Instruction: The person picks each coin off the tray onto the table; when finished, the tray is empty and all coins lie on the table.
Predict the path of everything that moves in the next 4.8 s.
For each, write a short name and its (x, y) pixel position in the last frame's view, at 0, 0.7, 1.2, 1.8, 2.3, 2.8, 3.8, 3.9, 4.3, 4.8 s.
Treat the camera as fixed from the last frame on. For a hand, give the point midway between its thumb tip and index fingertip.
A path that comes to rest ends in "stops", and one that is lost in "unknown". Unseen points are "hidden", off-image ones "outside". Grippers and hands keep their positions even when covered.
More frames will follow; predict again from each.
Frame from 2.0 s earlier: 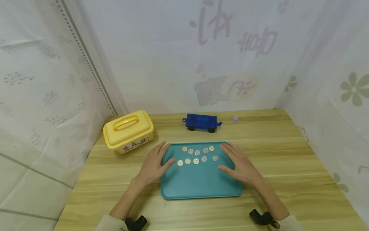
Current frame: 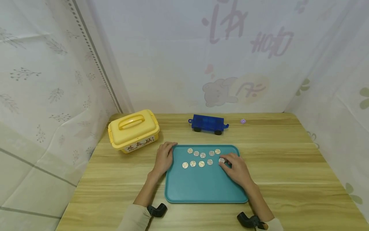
silver coin: (221, 160) (222, 161) (248, 151) (249, 146) hidden hidden (249, 144) stops
right hand: (216, 162) (217, 164) (244, 153) (246, 145) (244, 143) (246, 143) (253, 142) (251, 143) (226, 153) (206, 162)

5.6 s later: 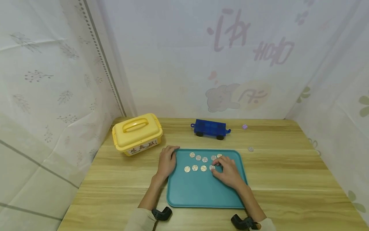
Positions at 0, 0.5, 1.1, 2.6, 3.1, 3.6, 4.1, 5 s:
silver coin: (212, 167) (213, 166) (213, 166) (246, 151) (242, 149) hidden hidden (242, 149)
right hand: (209, 170) (208, 168) (207, 169) (241, 152) (238, 150) (237, 150) (237, 148) (209, 166)

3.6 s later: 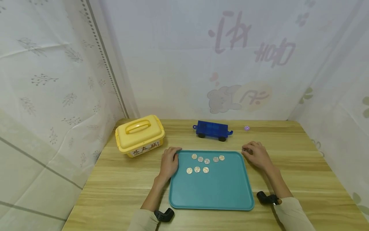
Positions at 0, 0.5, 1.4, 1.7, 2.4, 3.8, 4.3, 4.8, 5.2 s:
gold coin: (206, 169) (206, 169) (206, 169) (206, 169) (206, 169) (205, 170) (205, 168) (234, 157) (254, 155)
right hand: (239, 151) (239, 149) (211, 167) (202, 168) (202, 171) (199, 174) (200, 172) (229, 158) (252, 155)

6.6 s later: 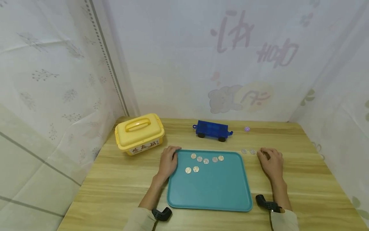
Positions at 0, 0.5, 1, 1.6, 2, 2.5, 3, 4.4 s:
right hand: (257, 151) (260, 151) (261, 148) (220, 150) (192, 168) (191, 171) (193, 172) (189, 175)

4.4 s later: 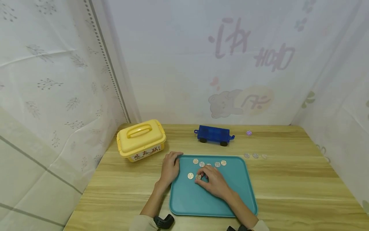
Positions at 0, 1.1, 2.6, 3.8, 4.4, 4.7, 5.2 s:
gold coin: (198, 176) (243, 161) (273, 157) hidden hidden hidden (274, 157)
right hand: (192, 180) (239, 161) (272, 158) (275, 157) (271, 159) (258, 155) (215, 161)

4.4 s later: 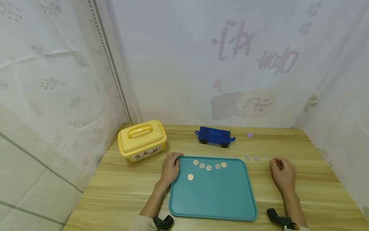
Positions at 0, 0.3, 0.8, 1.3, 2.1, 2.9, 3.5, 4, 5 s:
gold coin: (190, 177) (190, 177) (190, 177) (190, 177) (191, 175) (193, 176) (193, 176) (193, 176) (238, 161)
right hand: (271, 161) (259, 158) (215, 163) (188, 175) (186, 177) (187, 177) (186, 179) (185, 179) (233, 162)

